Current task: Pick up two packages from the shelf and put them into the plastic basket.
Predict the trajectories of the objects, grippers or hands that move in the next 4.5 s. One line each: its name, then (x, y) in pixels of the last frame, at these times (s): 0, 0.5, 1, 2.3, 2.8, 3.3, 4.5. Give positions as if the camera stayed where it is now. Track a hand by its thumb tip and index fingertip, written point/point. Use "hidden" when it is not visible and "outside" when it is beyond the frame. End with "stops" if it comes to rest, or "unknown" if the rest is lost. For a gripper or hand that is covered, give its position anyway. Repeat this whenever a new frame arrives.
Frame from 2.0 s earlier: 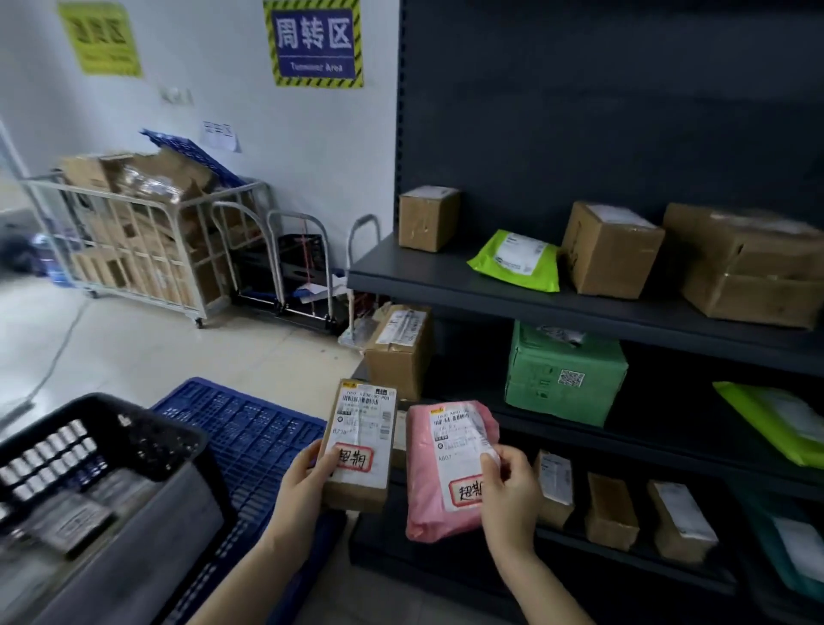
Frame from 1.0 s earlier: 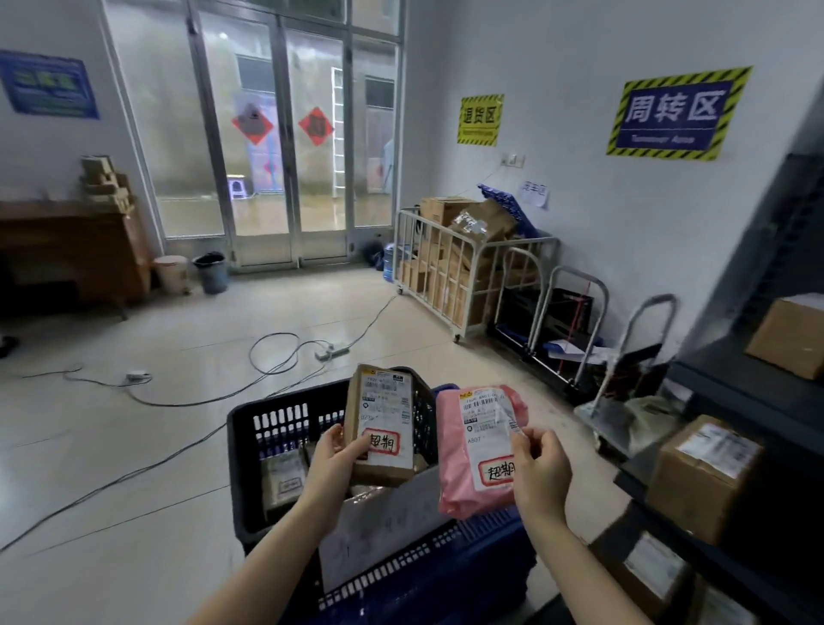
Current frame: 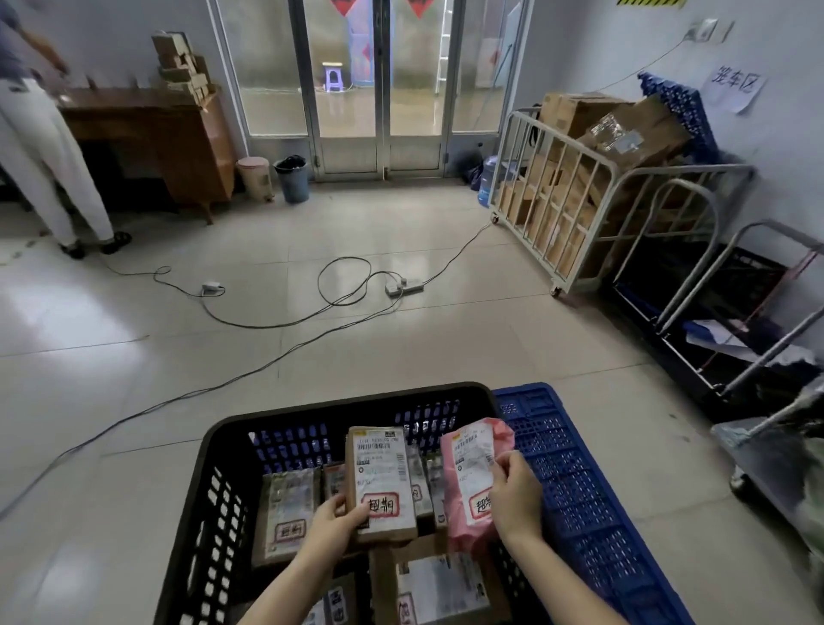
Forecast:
flat brown box with red-stamped label: (381, 482) (395, 475) (397, 479) (396, 481) (396, 481) hidden hidden
pink mailer with red-stamped label: (475, 479) (451, 470) (448, 478) (454, 486) (454, 486) hidden hidden
left hand: (370, 507)/(348, 497) (388, 496)/(374, 489) (388, 496)/(376, 490) outside/(452, 554) outside unknown
right hand: (495, 464)/(490, 471) (469, 458)/(465, 457) (470, 472)/(462, 473) outside outside unknown

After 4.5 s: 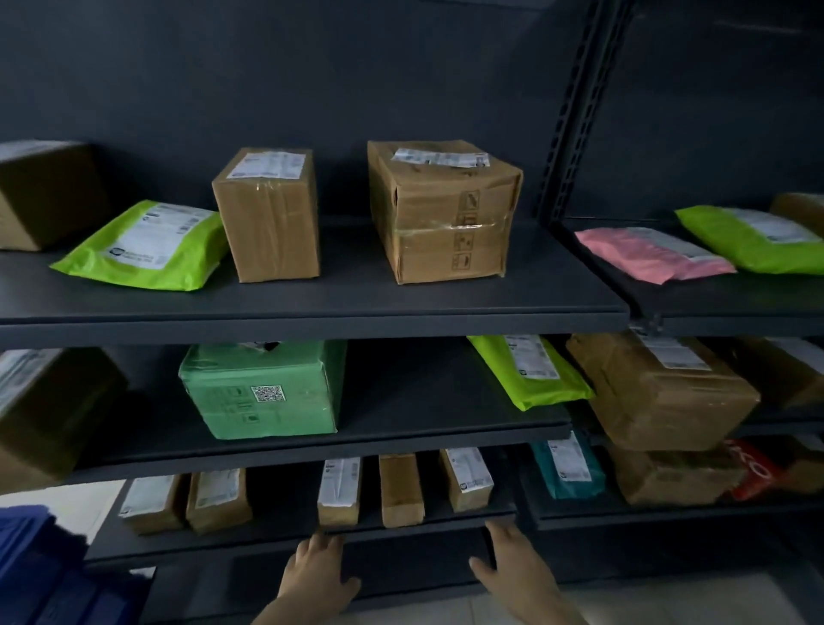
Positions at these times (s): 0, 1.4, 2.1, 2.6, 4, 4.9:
small brown box with scribbled, red-stamped label: (400, 488) (392, 483) (395, 483) (402, 488) (497, 466) (509, 467)
small brown box with white label: (466, 477) (466, 477) (463, 476) (452, 472) (446, 466) (446, 466)
small narrow brown box with white label: (340, 491) (306, 466) (298, 463) stops
teal mailer with white label: (568, 464) (568, 464) (568, 464) (568, 464) (568, 464) (544, 454)
left hand: (365, 575)/(348, 523) (332, 493)/(292, 475) (410, 487)/(384, 464) (393, 496)/(394, 482) (497, 503)/(477, 457) (519, 485)/(484, 456)
right hand: (467, 551)/(482, 512) (379, 496)/(405, 458) (446, 485)/(473, 455) (437, 503)/(460, 475) (520, 475)/(513, 463) (569, 484)/(567, 462)

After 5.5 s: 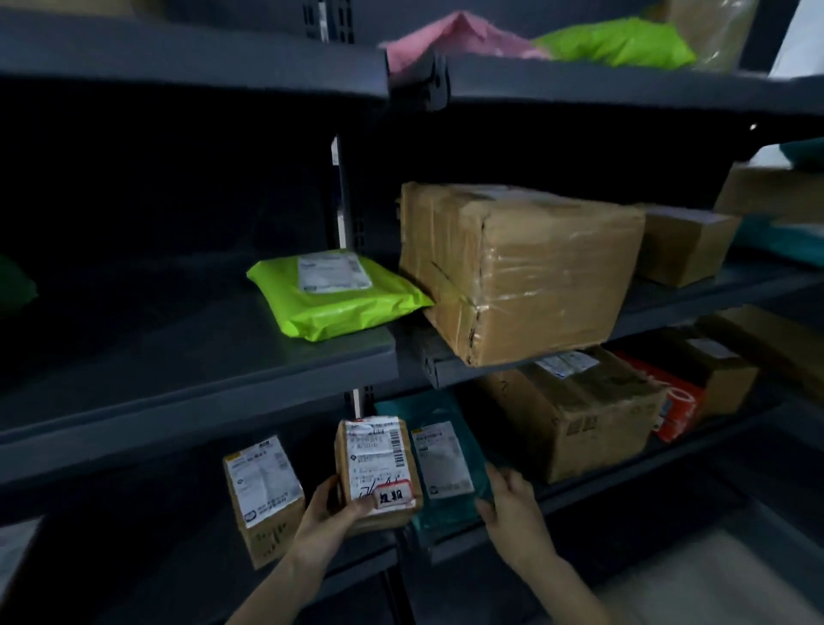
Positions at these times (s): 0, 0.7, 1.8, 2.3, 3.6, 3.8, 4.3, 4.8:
small brown box with scribbled, red-stamped label: (379, 470) (536, 404) outside (820, 401) (628, 485) (638, 493) (642, 467) (674, 474)
teal mailer with white label: (442, 461) (423, 463) stops
left hand: (383, 504)/(354, 470) (579, 502)/(454, 412) unknown
right hand: (478, 495)/(483, 453) (706, 467)/(704, 387) outside outside (637, 389)/(633, 375) (641, 394)/(635, 377) (641, 383)/(627, 368) (694, 436)/(680, 409)

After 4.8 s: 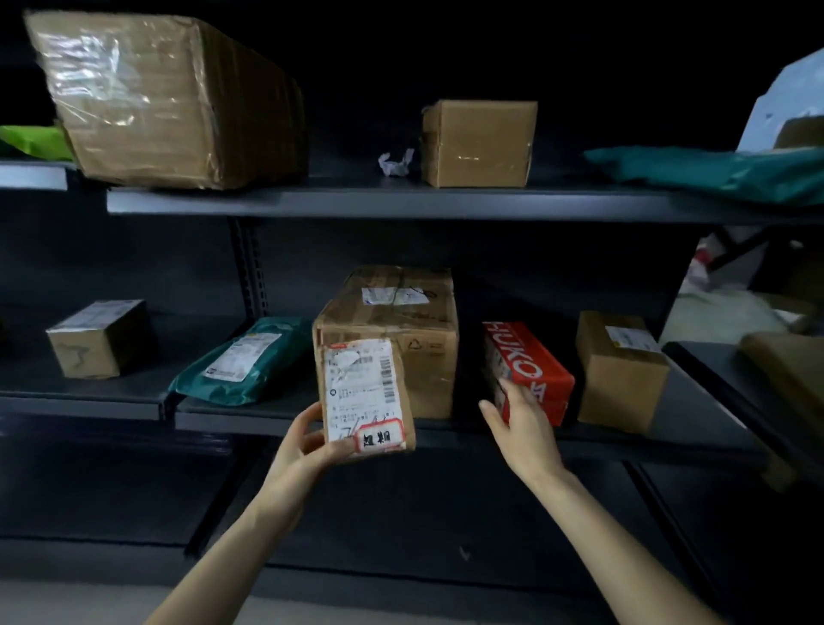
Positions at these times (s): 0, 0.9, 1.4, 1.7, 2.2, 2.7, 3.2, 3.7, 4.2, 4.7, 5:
small brown box with scribbled, red-stamped label: (364, 397) (459, 429) (470, 434) (471, 435) (454, 425) (466, 401) (462, 293) hidden hidden hidden hidden
red HUKO box: (527, 372) (527, 406) (533, 408) (533, 408) (520, 408) (537, 424) (592, 419) (443, 230) outside hidden hidden
left hand: (357, 453)/(343, 403) (457, 472)/(425, 430) (468, 471)/(436, 432) (468, 474)/(439, 435) (446, 464)/(421, 425) (459, 434)/(437, 415) (461, 299)/(412, 359) unknown
right hand: (483, 401)/(500, 374) (567, 410)/(560, 418) (571, 421)/(564, 430) (570, 421)/(565, 430) (562, 408)/(554, 421) (587, 414)/(579, 429) (708, 368)/(705, 392) outside unknown

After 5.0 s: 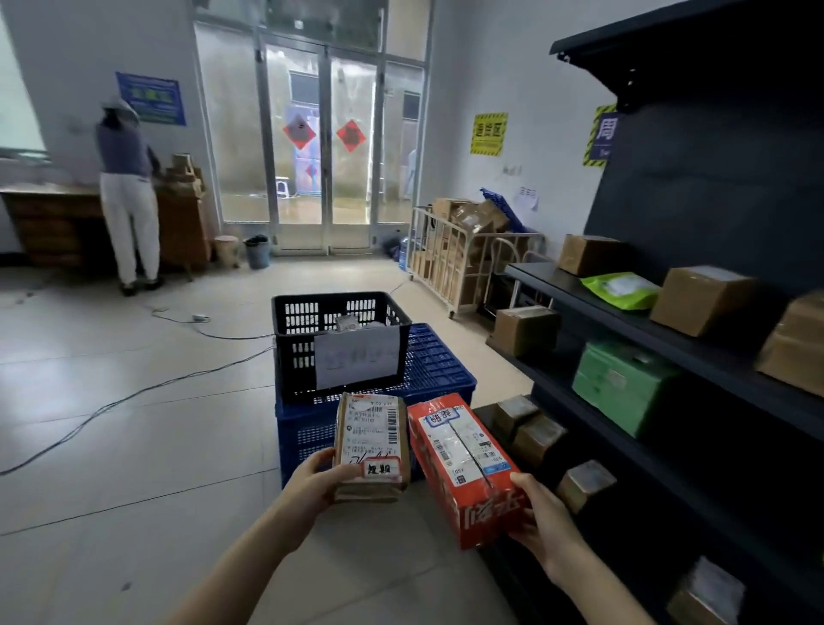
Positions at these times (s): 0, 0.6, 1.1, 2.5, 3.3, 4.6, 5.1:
small brown box with scribbled, red-stamped label: (372, 445) (356, 340) (319, 296) (300, 332) stops
red HUKO box: (465, 468) (417, 345) (371, 301) (350, 316) (337, 318) (326, 321) (327, 332)
left hand: (367, 477)/(352, 450) (357, 349)/(344, 347) (320, 298)/(312, 302) (300, 333)/(296, 338) (334, 292)/(332, 290) (324, 315)/(317, 314) (326, 326)/(324, 321)
right hand: (506, 478)/(498, 483) (441, 336)/(438, 342) (388, 289)/(386, 296) (363, 303)/(362, 312) (346, 278)/(343, 288) (334, 309)/(334, 311) (335, 331)/(333, 327)

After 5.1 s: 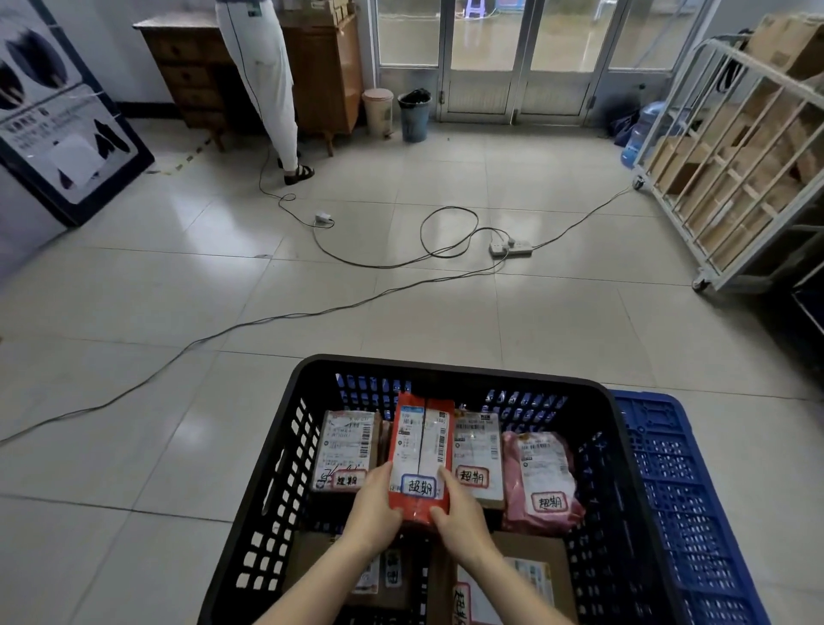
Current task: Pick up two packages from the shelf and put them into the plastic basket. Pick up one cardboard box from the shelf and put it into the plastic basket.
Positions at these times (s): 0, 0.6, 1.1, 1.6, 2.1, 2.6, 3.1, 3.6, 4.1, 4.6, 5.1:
left hand: (406, 504)/(408, 464) (439, 558)/(432, 480) outside unknown
right hand: (430, 509)/(433, 469) (509, 582)/(534, 525) outside unknown

